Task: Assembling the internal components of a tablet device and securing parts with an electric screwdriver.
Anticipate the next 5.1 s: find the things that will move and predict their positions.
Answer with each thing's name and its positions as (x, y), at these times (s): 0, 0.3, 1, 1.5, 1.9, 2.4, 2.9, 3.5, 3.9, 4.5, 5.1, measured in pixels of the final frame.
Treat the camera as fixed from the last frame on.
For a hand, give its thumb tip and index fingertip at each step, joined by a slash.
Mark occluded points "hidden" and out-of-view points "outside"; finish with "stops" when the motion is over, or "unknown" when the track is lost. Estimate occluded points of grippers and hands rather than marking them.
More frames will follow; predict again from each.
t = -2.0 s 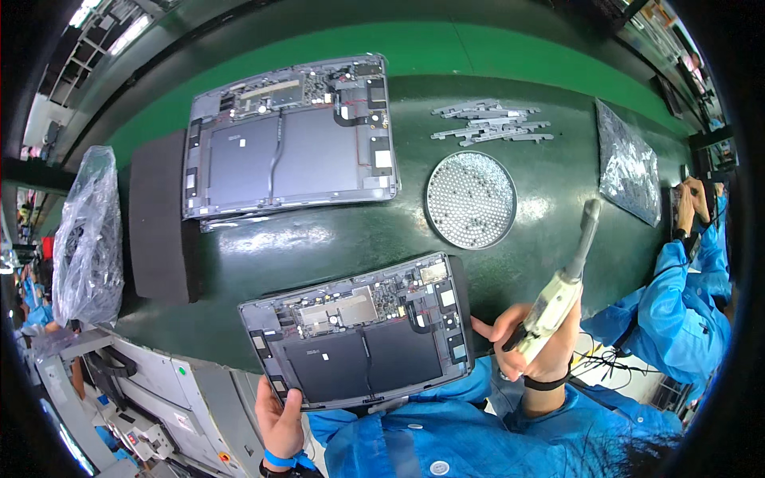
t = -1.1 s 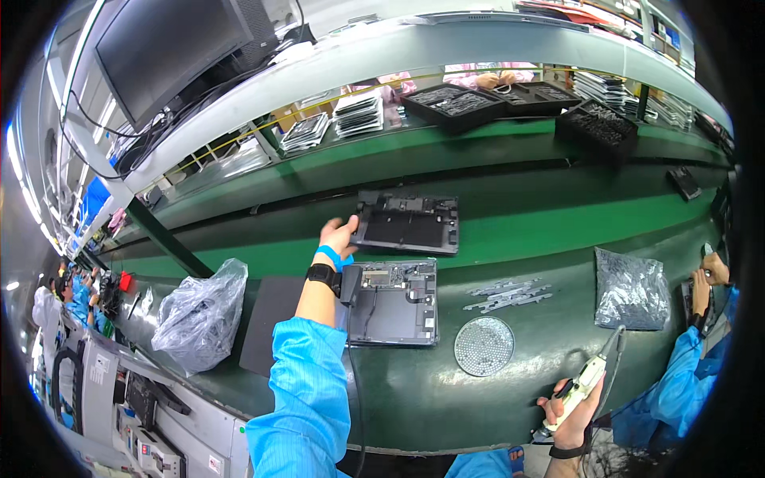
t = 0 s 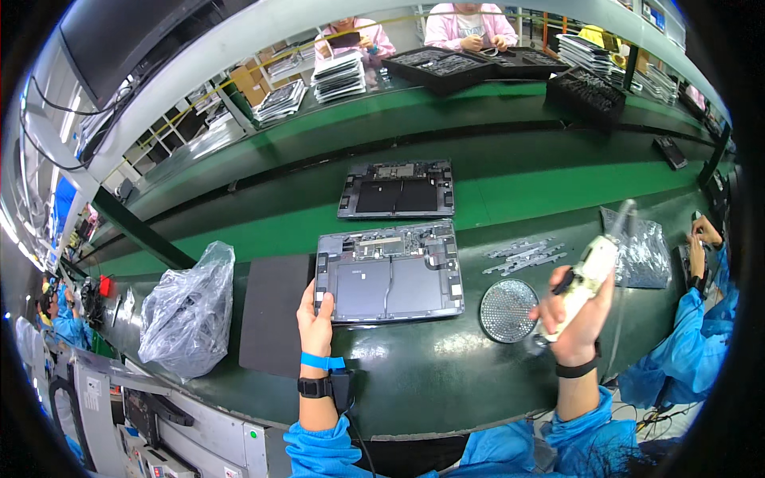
open tablet chassis: (388, 272) (392, 272) (392, 270) (395, 269) (345, 283) (384, 263) (402, 265) stops
cream electric screwdriver: (578, 287) (614, 281) (561, 268) (514, 274) (562, 269) (608, 265) (603, 267) (616, 297) (595, 336) (596, 342) (596, 342)
left hand: (332, 294)/(323, 277) (331, 298)/(321, 281) (327, 306)/(320, 291) (331, 312)/(320, 292) (246, 328)/(245, 308) (303, 303)/(300, 284) (328, 283)/(310, 267) (335, 286)/(326, 273) (332, 289)/(324, 275) (342, 286)/(336, 281) (354, 276)/(335, 259)
right hand: (613, 263)/(561, 277) (638, 266)/(609, 277) (597, 268)/(549, 293) (562, 273)/(480, 297) (600, 275)/(524, 305) (619, 246)/(604, 243) (616, 243)/(596, 246) (631, 264)/(608, 264) (602, 321)/(586, 319) (440, 440)/(436, 443) (438, 448)/(426, 439)

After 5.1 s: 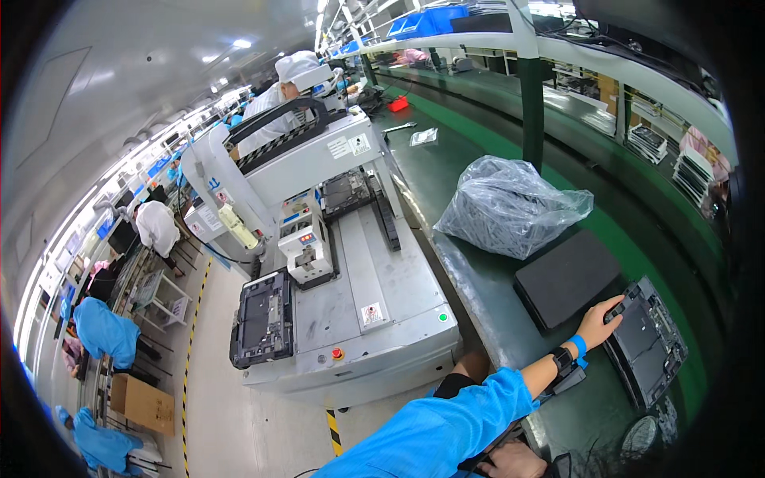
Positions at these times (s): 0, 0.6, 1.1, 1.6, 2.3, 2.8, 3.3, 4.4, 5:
right hand: (484, 467)/(489, 453) (482, 466)/(487, 448) (481, 468)/(486, 448) (478, 466)/(482, 447) (471, 457)/(470, 459) (674, 374)/(685, 376) (673, 368)/(679, 361) (656, 375)/(679, 355) (555, 406)/(547, 398)

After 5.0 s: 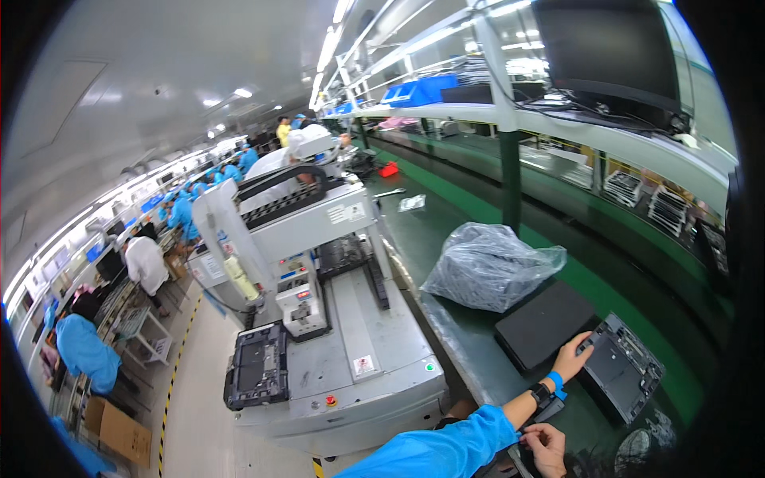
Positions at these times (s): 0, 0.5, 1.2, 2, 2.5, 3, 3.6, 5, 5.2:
left hand: (591, 346)/(589, 331) (586, 347)/(584, 333) (584, 347)/(583, 333) (582, 349)/(581, 335) (571, 338)/(573, 325) (571, 337)/(572, 326) (565, 333)/(567, 321) (569, 346)/(571, 332) (569, 344)/(570, 331)
right hand: (540, 433)/(531, 428) (523, 438)/(521, 434) (520, 438)/(518, 434) (514, 436)/(512, 431) (513, 430)/(512, 427) (510, 429)/(509, 428) (503, 426)/(503, 423) unknown

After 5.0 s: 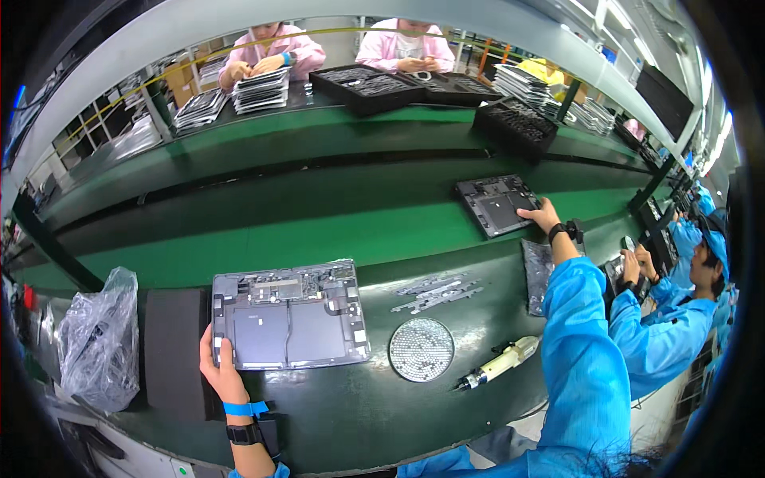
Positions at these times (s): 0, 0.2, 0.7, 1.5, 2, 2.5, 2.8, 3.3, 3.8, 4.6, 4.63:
open tablet chassis: (500, 204) (485, 202) (470, 197) (422, 376) (363, 451) (358, 440) stops
thin gray bracket strip: hidden hidden hidden hidden hidden hidden hidden (474, 309) (372, 431) (387, 399) (387, 398)
left hand: (224, 340)/(213, 324) (222, 340)/(212, 324) (224, 339)/(213, 324) (331, 471)/(298, 416) (296, 467)/(274, 442) (280, 445)/(274, 432) (286, 431)/(278, 402) (266, 439)/(259, 416) (376, 455)/(380, 445) (348, 402)/(352, 400) (349, 403)/(352, 400)
right hand: (520, 211)/(545, 197) (512, 207)/(525, 212) (492, 202)/(504, 205) (504, 363)/(497, 339) outside/(442, 406) (427, 475)/(430, 414) (478, 334)/(477, 315) (486, 323)/(487, 322) (398, 445)/(403, 418) (421, 398)/(424, 397) (421, 398)/(423, 397)

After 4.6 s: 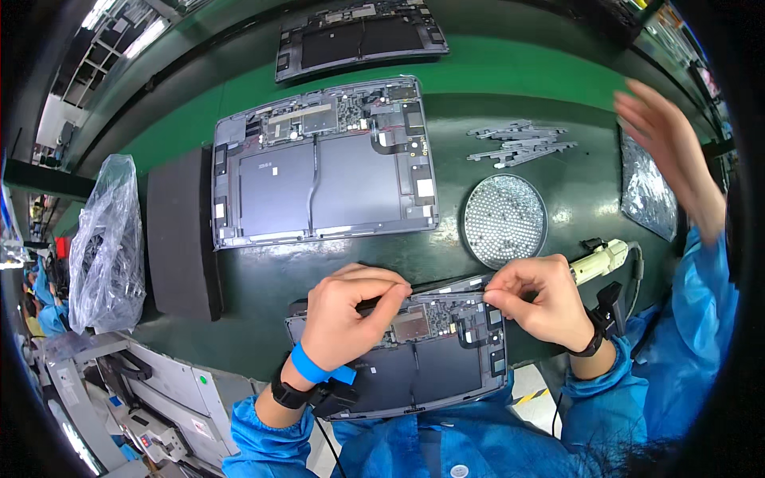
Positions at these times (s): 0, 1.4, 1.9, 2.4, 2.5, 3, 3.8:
thin gray bracket strip: (447, 290) (449, 284) (431, 291) (460, 306) (452, 306) (479, 315) (463, 324)
left hand: (396, 293)/(401, 288) (417, 293)/(409, 296) (409, 287)/(407, 288) (419, 304)/(430, 285) (446, 329)/(455, 297) (435, 337)/(450, 330) (424, 333)/(437, 335)
right hand: (491, 295)/(494, 294) (493, 280)/(494, 274) (461, 310)/(458, 298) (471, 299)/(464, 301) (468, 298)/(459, 303) (471, 335)/(474, 332) (496, 322)/(495, 308)

